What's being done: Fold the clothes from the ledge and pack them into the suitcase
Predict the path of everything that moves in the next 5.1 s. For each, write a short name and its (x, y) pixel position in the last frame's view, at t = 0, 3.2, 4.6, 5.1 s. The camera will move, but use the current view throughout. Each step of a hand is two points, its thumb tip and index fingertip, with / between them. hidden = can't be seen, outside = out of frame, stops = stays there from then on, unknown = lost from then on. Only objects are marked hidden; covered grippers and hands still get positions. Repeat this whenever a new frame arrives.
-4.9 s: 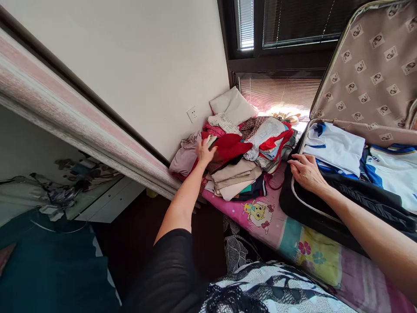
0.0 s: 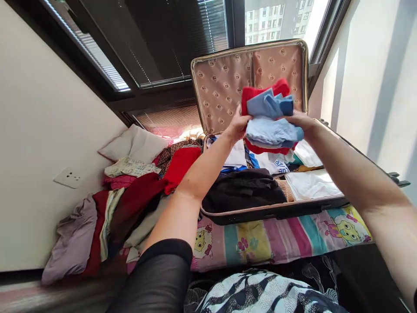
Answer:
red and light blue clothes stack: (269, 119) (263, 143) stops
red, white and pale blue folded clothes: (181, 165) (170, 169) (279, 137) (262, 145)
left hand: (254, 115)/(243, 103) (192, 166)/(183, 166) (267, 170)/(268, 153) (212, 166)/(219, 167)
right hand: (271, 122)/(269, 118) (175, 152)/(178, 157) (277, 129)/(268, 124) unknown

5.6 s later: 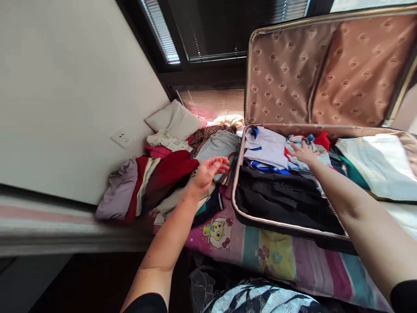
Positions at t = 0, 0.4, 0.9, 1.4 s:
left hand: (223, 158)/(226, 160) (228, 168)/(221, 152) (217, 156)/(217, 153) (206, 156)/(204, 153)
right hand: (284, 148)/(288, 142) (286, 148)/(288, 140) (274, 163)/(273, 152) (275, 162)/(274, 153)

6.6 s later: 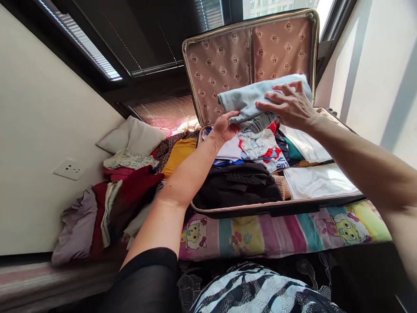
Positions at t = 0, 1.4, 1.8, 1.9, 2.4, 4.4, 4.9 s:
grey-blue folded garment: (262, 101) (214, 148) (210, 150) stops
yellow and white folded clothes: (179, 155) (179, 155) (179, 155) (179, 155) (179, 155) hidden (168, 114)
left hand: (241, 108)/(242, 106) (235, 162)/(231, 152) (161, 161)/(162, 157) (161, 168)/(161, 164) (183, 167)/(181, 156) unknown
right hand: (267, 108)/(258, 102) (214, 143)/(214, 136) (208, 154)/(209, 149) (205, 157)/(209, 153) (206, 158)/(206, 152) unknown

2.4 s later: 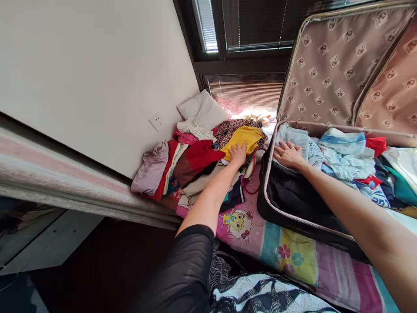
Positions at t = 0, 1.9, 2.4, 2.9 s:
yellow and white folded clothes: (244, 142) hidden (272, 95) (303, 142)

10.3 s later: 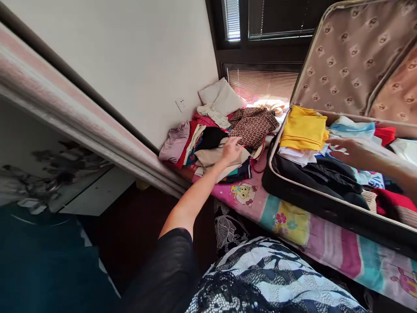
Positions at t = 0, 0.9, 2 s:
small black garment: (212, 137) (201, 129) (193, 75)
left hand: (244, 146)/(244, 138) (196, 123)/(197, 122) (173, 52)/(175, 50)
right hand: (329, 152)/(321, 144) (232, 142)/(229, 142) (209, 66)/(216, 58)

